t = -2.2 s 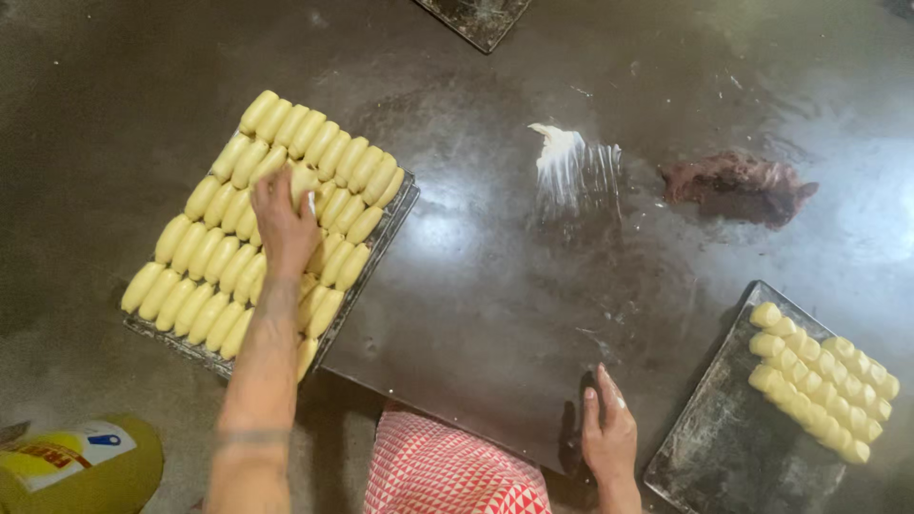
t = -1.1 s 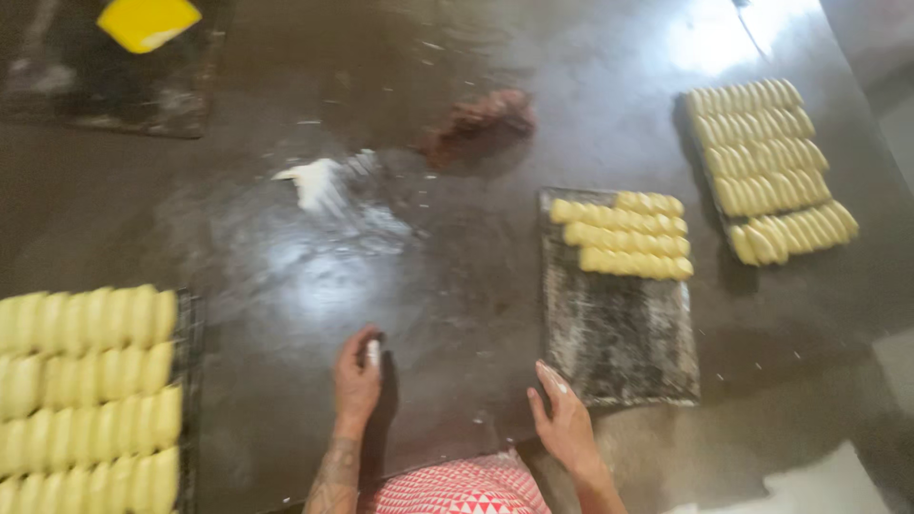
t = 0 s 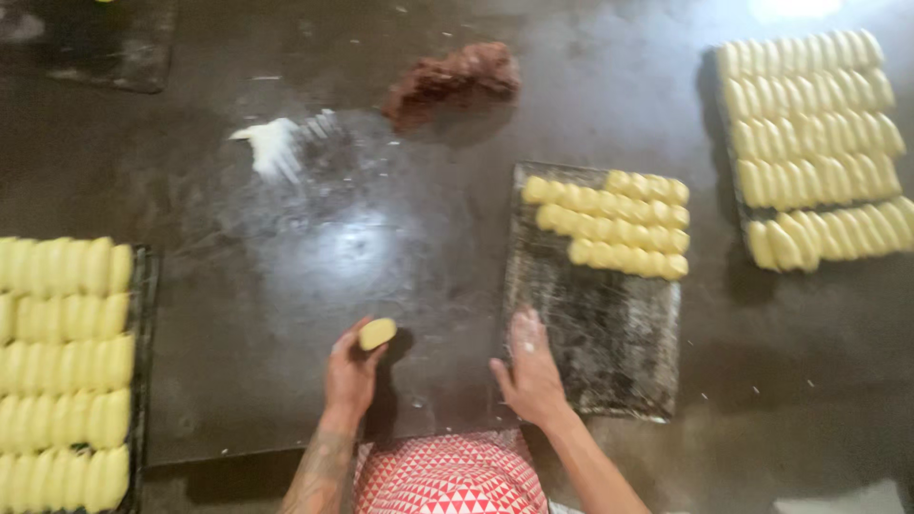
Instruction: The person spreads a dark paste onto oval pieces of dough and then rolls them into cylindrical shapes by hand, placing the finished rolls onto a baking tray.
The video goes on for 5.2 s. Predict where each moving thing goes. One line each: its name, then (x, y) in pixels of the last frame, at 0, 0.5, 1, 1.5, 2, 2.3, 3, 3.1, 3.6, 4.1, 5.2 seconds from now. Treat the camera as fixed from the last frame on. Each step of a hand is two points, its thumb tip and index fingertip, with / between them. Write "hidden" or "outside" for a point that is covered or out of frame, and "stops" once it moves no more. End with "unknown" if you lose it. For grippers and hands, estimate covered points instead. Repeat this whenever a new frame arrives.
yellow dough piece: (376, 334) (221, 325) (210, 311) (345, 247) (343, 251) (341, 256) (312, 254) (326, 251) (308, 247) stops
yellow dough piece: (534, 188) (534, 188) (534, 188) (534, 188) (534, 188) (534, 188) (534, 188) (534, 188) (534, 188) (406, 225) (210, 308)
left hand: (351, 333)/(365, 317) (228, 331)/(214, 318) (223, 325)/(209, 305) (365, 252)/(372, 248) (344, 251)/(348, 249) (311, 249)/(313, 245) (276, 256)/(278, 246) (278, 254)/(279, 246) (466, 221)/(473, 192) (395, 239)/(399, 220) (205, 315)/(184, 298)
right hand: (495, 361)/(519, 315) (274, 271)/(296, 220) (263, 248)/(290, 203) (347, 300)/(362, 240) (340, 298)/(375, 239) (304, 310)/(326, 253) (329, 294)/(370, 241) (371, 291)/(416, 243) (508, 392)/(536, 366) (486, 356)/(501, 320) (268, 286)/(293, 242)

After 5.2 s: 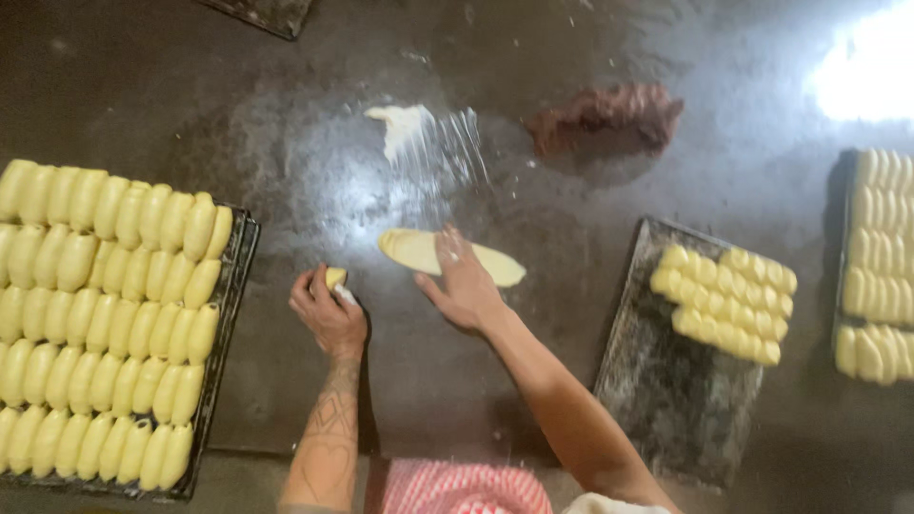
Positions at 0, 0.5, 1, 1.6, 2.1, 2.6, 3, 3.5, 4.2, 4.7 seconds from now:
yellow dough piece: (336, 277) (502, 294) (511, 292) (489, 302) (462, 281) (441, 280) stops
yellow dough piece: (664, 281) (664, 281) (664, 281) (664, 281) (664, 281) (664, 281) (650, 266) (314, 297) (311, 292) (473, 323)
left hand: (337, 286)/(321, 264) (505, 293)/(504, 283) (481, 290)/(482, 283) (457, 300)/(457, 295) (402, 268)/(405, 261) (601, 304)/(623, 284) (641, 271)/(649, 256) (315, 297)/(289, 287) (318, 298)/(297, 280) (467, 321)/(464, 309)
right hand: (422, 279)/(444, 235) (493, 344)/(521, 291) (469, 333)/(510, 281) (478, 327)/(532, 283) (468, 326)/(518, 283) (587, 427)/(615, 404) (628, 422)/(653, 400) (441, 263)/(463, 205) (377, 228)/(413, 178) (509, 396)/(537, 349)

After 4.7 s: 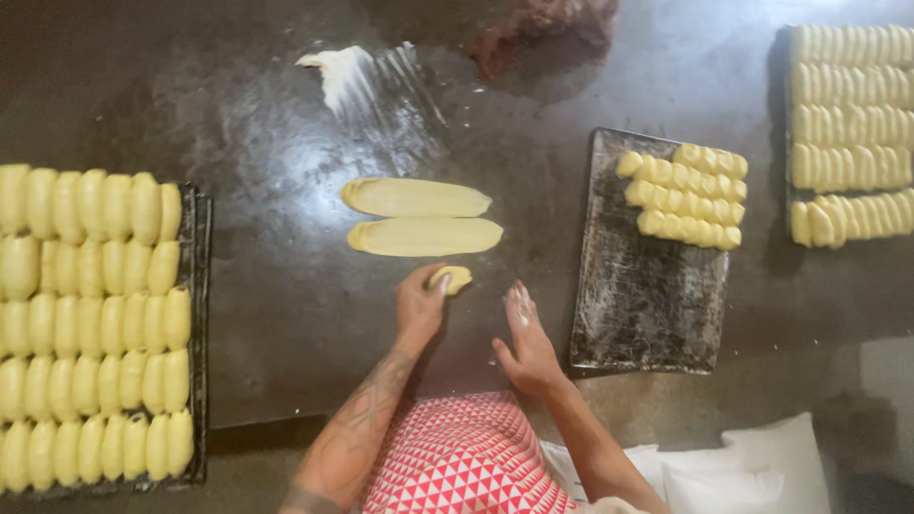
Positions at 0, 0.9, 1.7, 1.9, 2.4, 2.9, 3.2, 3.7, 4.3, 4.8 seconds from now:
yellow dough piece: (451, 278) (476, 273) (423, 278) (419, 279) (411, 276) stops
yellow dough piece: (638, 193) (638, 193) (638, 193) (638, 193) (623, 193) (338, 252) (265, 299) (261, 294) (385, 306) (458, 304)
left hand: (445, 277)/(440, 266) (440, 279)/(436, 272) (356, 278)/(355, 269) (359, 275)/(355, 257) (611, 211)/(626, 192) (332, 267)/(322, 251) (263, 303)/(241, 295) (266, 298)/(246, 289) (375, 306)/(368, 295) (454, 302)/(452, 292)
right hand: (498, 340)/(517, 289) (435, 315)/(473, 258) (422, 316)/(458, 263) (506, 313)/(532, 278) (598, 360)/(613, 336) (514, 291)/(534, 237) (353, 192)/(363, 127) (290, 147)/(314, 76) (489, 343)/(503, 292) (444, 345)/(477, 283)

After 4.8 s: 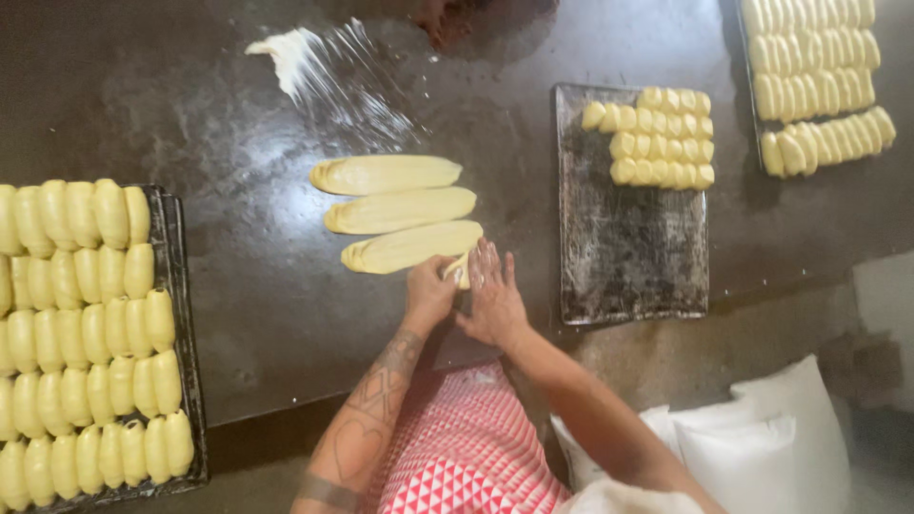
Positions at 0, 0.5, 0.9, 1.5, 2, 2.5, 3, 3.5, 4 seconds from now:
yellow dough piece: (458, 270) (464, 275) (440, 289) (426, 280) (409, 280) stops
yellow dough piece: (593, 116) (593, 116) (593, 116) (593, 116) (586, 102) (427, 171) (249, 293) (244, 292) (401, 306)
left hand: (455, 270)/(451, 262) (434, 283)/(431, 274) (414, 300)/(412, 293) (357, 291)/(354, 278) (576, 144)/(595, 112) (407, 189)/(405, 172) (251, 300)/(230, 295) (260, 304)/(224, 289) (388, 308)/(381, 295)
right hand: (450, 311)/(474, 248) (433, 325)/(455, 262) (429, 322)/(461, 260) (486, 305)/(506, 261) (590, 314)/(599, 291) (554, 251)/(558, 218) (286, 146)/(292, 81) (289, 165)/(308, 108) (487, 330)/(491, 281)

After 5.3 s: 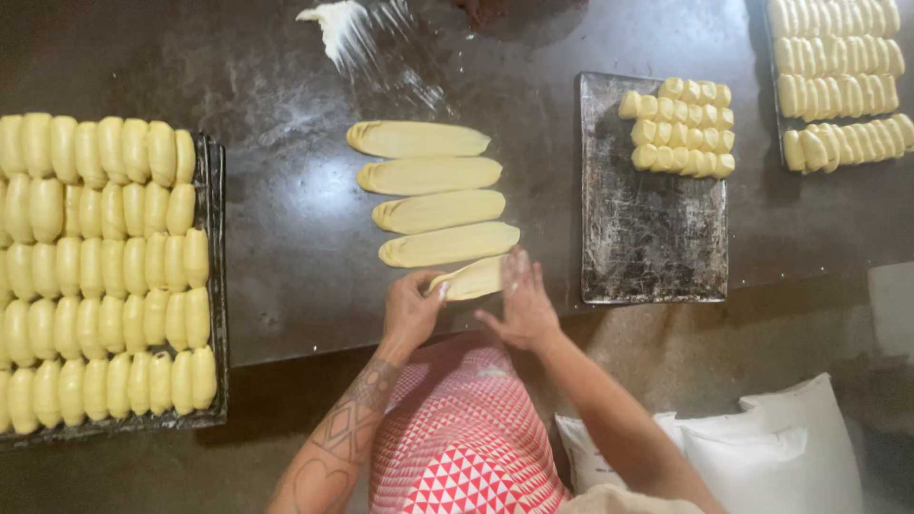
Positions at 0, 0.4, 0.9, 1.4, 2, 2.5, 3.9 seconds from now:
yellow dough piece: (473, 278) (463, 275) (459, 270) (440, 266) stops
yellow dough piece: (630, 104) (630, 104) (630, 104) (630, 104) (364, 156) (259, 254) (490, 291)
left hand: (442, 286)/(440, 280) (396, 281)/(389, 268) (403, 255)/(401, 242) (620, 157)/(636, 130) (375, 168)/(360, 150) (270, 257)/(243, 251) (490, 288)/(486, 279)
right hand: (468, 314)/(501, 254) (421, 335)/(437, 269) (586, 301)/(602, 274) (619, 311)/(631, 289) (522, 194)/(532, 142) (293, 73)/(308, 8) (481, 342)/(505, 287)

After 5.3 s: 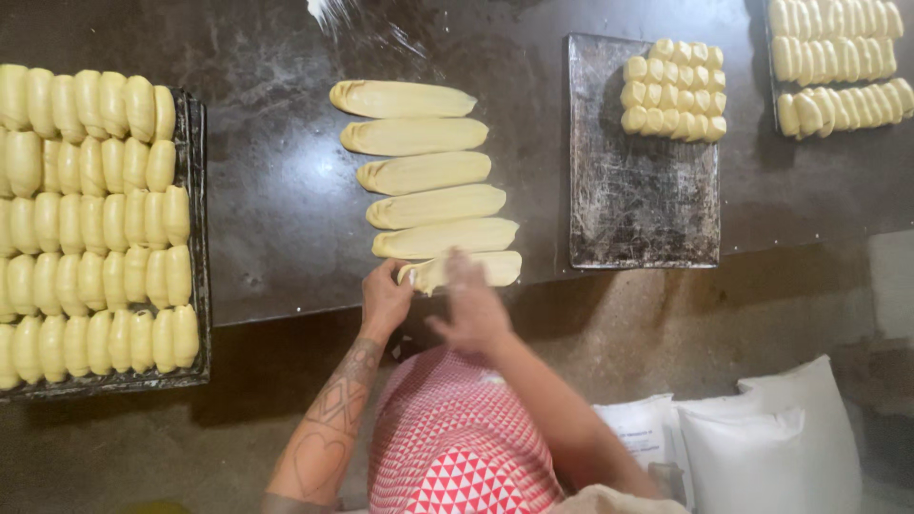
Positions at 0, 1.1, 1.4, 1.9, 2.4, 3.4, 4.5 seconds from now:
dab of dark paste: hidden hidden hidden hidden outside (335, 96) (335, 96)
left hand: (413, 268)/(409, 264) (340, 229)/(333, 212) (314, 176)/(292, 162) (303, 183)/(278, 169) (303, 185)/(278, 173) (295, 184)/(265, 166) (293, 183)/(262, 163)
right hand: (431, 320)/(454, 256) (515, 276)/(531, 245) (555, 154)/(556, 135) outside outside (477, 54)/(472, 40) (468, 60)/(461, 52)

